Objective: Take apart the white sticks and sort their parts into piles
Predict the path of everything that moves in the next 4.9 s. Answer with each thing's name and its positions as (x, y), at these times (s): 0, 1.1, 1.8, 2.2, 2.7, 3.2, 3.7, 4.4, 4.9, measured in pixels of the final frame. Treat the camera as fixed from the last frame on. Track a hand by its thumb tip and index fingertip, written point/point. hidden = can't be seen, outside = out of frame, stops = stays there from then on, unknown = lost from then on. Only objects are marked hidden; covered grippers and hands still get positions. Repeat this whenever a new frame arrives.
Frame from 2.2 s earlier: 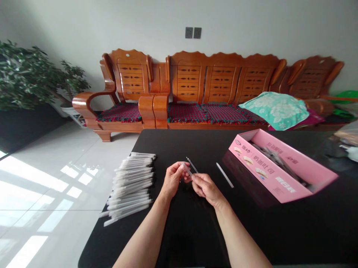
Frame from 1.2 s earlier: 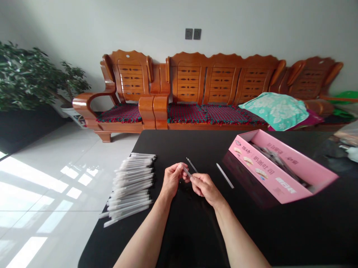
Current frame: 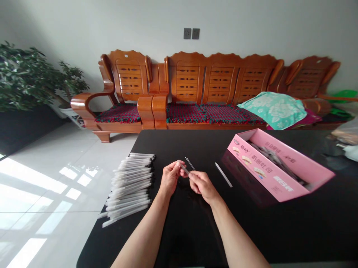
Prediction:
white translucent pen barrel: (187, 173) (226, 169) (224, 169) (238, 180) stops
white translucent pen barrel: hidden hidden hidden hidden hidden hidden (141, 204) (177, 194) (176, 192)
left hand: (181, 163)/(184, 164) (171, 167)/(170, 165) (174, 169)/(171, 163) (163, 168)/(166, 167) (151, 173)/(154, 169) (151, 194)/(154, 192) (148, 200)/(152, 200) (167, 173)/(168, 166) (176, 180)/(180, 180)
right hand: (190, 173)/(184, 180) (227, 169)/(229, 167) (223, 167)/(224, 164) (216, 166)/(216, 163) (216, 166)/(215, 164) (216, 166)/(215, 164) (213, 165)/(212, 161) (175, 191)/(171, 194) (181, 189)/(177, 197)

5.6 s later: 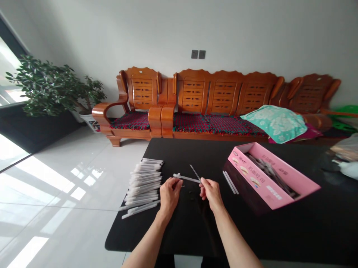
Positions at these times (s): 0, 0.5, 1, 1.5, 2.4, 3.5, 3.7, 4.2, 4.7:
white translucent pen barrel: (187, 179) (185, 181) (184, 181) (183, 181) (180, 180) (174, 176) (184, 180) (195, 188) (201, 193)
thin pen refill: hidden hidden hidden hidden (195, 186) (208, 182) stops
small white pen end cap: hidden hidden hidden hidden hidden hidden hidden (185, 176) (174, 167)
left hand: (184, 182)/(184, 183) (185, 175)/(186, 179) (184, 175)/(186, 180) (183, 175)/(184, 180) (181, 174)/(182, 180) (176, 171)/(177, 175) (184, 175)/(185, 179) (188, 177)/(192, 175) (174, 166)/(177, 168)
right hand: (200, 177)/(200, 186) (198, 180)/(198, 192) (197, 182)/(196, 192) (196, 183)/(195, 193) (197, 188)/(198, 192) (218, 191)/(216, 194) (217, 190)/(215, 192) (198, 191)/(194, 198) (205, 196)/(202, 202)

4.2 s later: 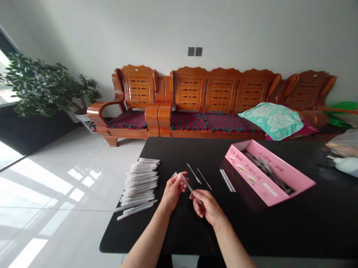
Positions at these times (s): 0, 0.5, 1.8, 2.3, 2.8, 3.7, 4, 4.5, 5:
white translucent pen barrel: (190, 188) (197, 192) (228, 176) (230, 181) stops
white translucent pen barrel: hidden hidden hidden hidden (139, 208) (172, 193) (182, 180) stops
small white pen end cap: (180, 175) (169, 167) (175, 177) (173, 178) (173, 178) (173, 178) hidden hidden hidden
left hand: (184, 176)/(188, 174) (170, 165)/(173, 167) (175, 181)/(175, 173) (162, 196)/(164, 195) (146, 207)/(151, 206) (182, 193)/(186, 195) (180, 180)/(181, 181) (181, 177)/(182, 180) (181, 177)/(182, 180)
right hand: (194, 190)/(190, 198) (201, 195)/(198, 201) (227, 181)/(230, 180) (219, 189)/(219, 185) (211, 191)/(210, 187) (187, 188)/(185, 200) (194, 185)/(191, 191) (192, 186)/(190, 196) (191, 187)/(190, 195)

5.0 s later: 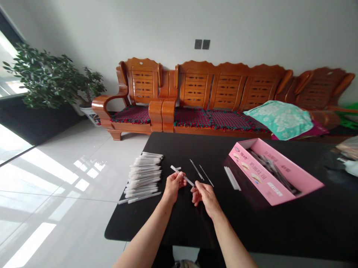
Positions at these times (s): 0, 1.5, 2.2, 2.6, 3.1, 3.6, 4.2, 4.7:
white translucent pen barrel: (183, 176) (183, 176) (184, 176) (180, 174) (178, 176) (174, 170) (191, 178) (191, 182)
thin pen refill: hidden hidden hidden hidden (193, 184) (207, 176) stops
left hand: (185, 172)/(185, 176) (184, 172)/(185, 174) (185, 172)/(186, 174) (181, 170)/(182, 173) (181, 172)/(182, 174) (176, 167)/(177, 169) (194, 177)/(195, 177) (187, 168)/(190, 171)
right hand: (195, 182)/(192, 191) (195, 182)/(193, 189) (197, 181)/(194, 190) (196, 186)/(198, 189) (196, 185)/(196, 187) (216, 186)/(214, 189) (196, 184)/(193, 189) (195, 182)/(191, 190)

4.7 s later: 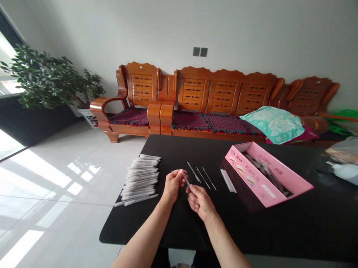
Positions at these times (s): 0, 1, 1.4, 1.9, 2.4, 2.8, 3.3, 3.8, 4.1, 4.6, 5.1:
white translucent pen barrel: (187, 182) (216, 180) (233, 175) (229, 175) (238, 180) stops
white translucent pen barrel: hidden hidden hidden hidden hidden hidden (139, 200) (161, 197) (176, 185) (180, 173) (181, 172)
small white pen end cap: (183, 173) (173, 162) (173, 171) hidden hidden hidden hidden hidden hidden hidden hidden
left hand: (184, 170)/(187, 173) (173, 159)/(175, 161) (173, 172)/(173, 171) (175, 175)/(174, 171) (152, 179)/(154, 180) (152, 193)/(156, 192) (156, 198)/(158, 199) (174, 195)/(177, 196) (183, 187)/(186, 185) (183, 171)/(185, 173) (184, 170)/(185, 173)
right hand: (191, 183)/(188, 191) (217, 183)/(216, 184) (233, 178)/(234, 181) (225, 178)/(233, 182) (223, 180)/(225, 179) (214, 181)/(214, 179) (206, 183)/(206, 181) (186, 190)/(184, 197) (190, 184)/(188, 191) (194, 179)/(189, 187) (192, 180)/(189, 188)

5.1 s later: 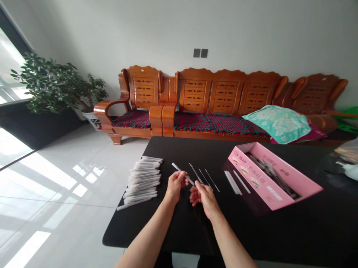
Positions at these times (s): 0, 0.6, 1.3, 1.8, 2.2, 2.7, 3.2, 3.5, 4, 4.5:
white translucent pen barrel: (183, 174) (183, 174) (183, 174) (179, 174) (182, 175) (177, 169) (193, 178) (193, 189) (197, 188) (236, 177)
thin pen refill: hidden hidden hidden hidden (194, 186) (217, 178) (215, 179) stops
small white pen end cap: hidden hidden hidden hidden hidden hidden hidden (185, 174) (173, 163) (175, 175)
left hand: (186, 172)/(188, 175) (186, 171)/(188, 174) (186, 171)/(187, 174) (182, 170)/(183, 173) (184, 173)/(185, 174) (179, 168)/(181, 168) (197, 179)/(198, 179) (186, 172)/(191, 173) (174, 160)/(176, 163) (177, 177)/(176, 174)
right hand: (195, 182)/(191, 190) (195, 182)/(192, 188) (195, 182)/(191, 190) (197, 191)/(196, 193) (196, 186)/(194, 188) (225, 189)/(224, 190) (198, 185)/(194, 191) (196, 188)/(189, 196) (201, 191)/(199, 198) (237, 181)/(240, 184)

